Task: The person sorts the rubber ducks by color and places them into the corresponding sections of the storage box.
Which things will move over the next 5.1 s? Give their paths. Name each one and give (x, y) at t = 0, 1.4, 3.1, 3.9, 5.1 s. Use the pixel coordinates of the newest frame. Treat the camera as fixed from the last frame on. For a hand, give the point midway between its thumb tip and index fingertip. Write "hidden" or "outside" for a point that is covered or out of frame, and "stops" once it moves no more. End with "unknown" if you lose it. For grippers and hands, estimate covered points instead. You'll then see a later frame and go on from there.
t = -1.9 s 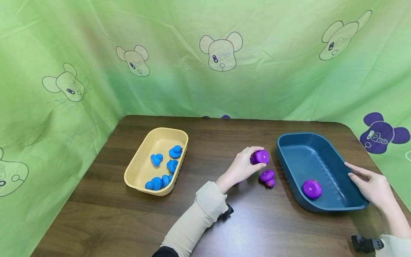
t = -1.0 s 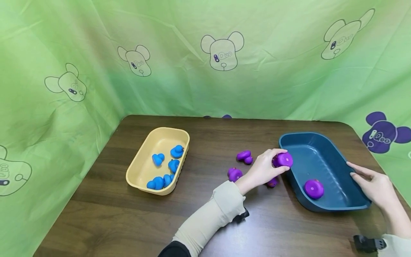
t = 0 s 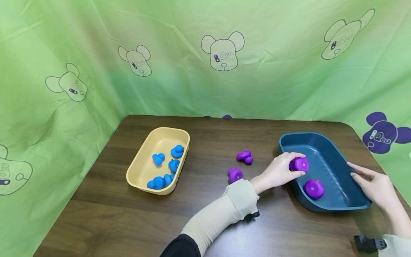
purple rubber duck: (300, 165) (305, 175) (294, 163) stops
left hand: (316, 165) (322, 166) (286, 170) (266, 171) (251, 176)

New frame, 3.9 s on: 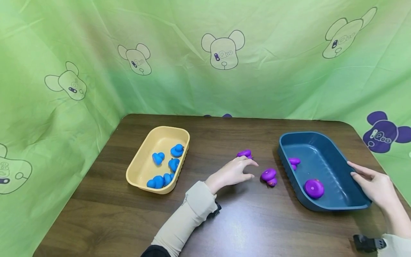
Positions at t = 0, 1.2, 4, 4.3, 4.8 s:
purple rubber duck: hidden (236, 175) (245, 169) (250, 168) (261, 167)
left hand: (266, 171) (251, 175) (258, 171) (263, 170) (274, 169)

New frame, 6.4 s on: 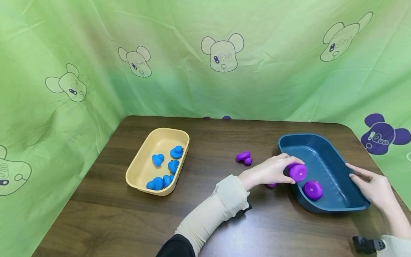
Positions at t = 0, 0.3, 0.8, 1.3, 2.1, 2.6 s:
purple rubber duck: (297, 171) (305, 175) (310, 178) (311, 181) (307, 190) (307, 190)
left hand: (310, 174) (317, 177) (322, 181) (323, 183) (320, 180) (310, 179)

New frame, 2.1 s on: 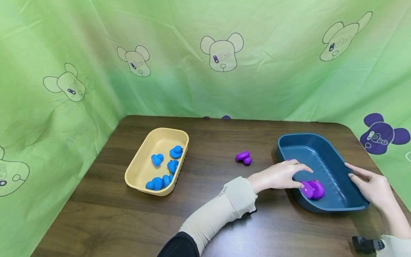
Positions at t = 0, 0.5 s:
left hand: (319, 180) (310, 178)

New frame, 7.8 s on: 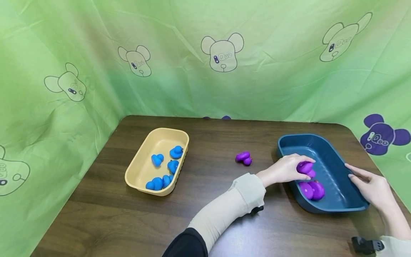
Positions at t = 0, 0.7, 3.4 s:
left hand: (323, 171) (311, 166) (257, 155)

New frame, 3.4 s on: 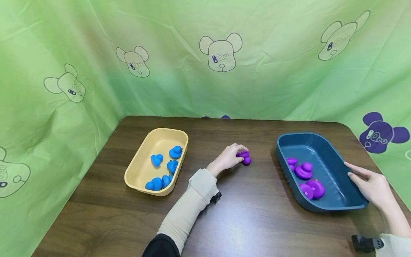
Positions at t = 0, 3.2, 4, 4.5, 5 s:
purple rubber duck: (244, 157) (271, 147) (286, 145) (293, 146) (293, 147)
left hand: (256, 154) (281, 142) (294, 141) (301, 142) (301, 143)

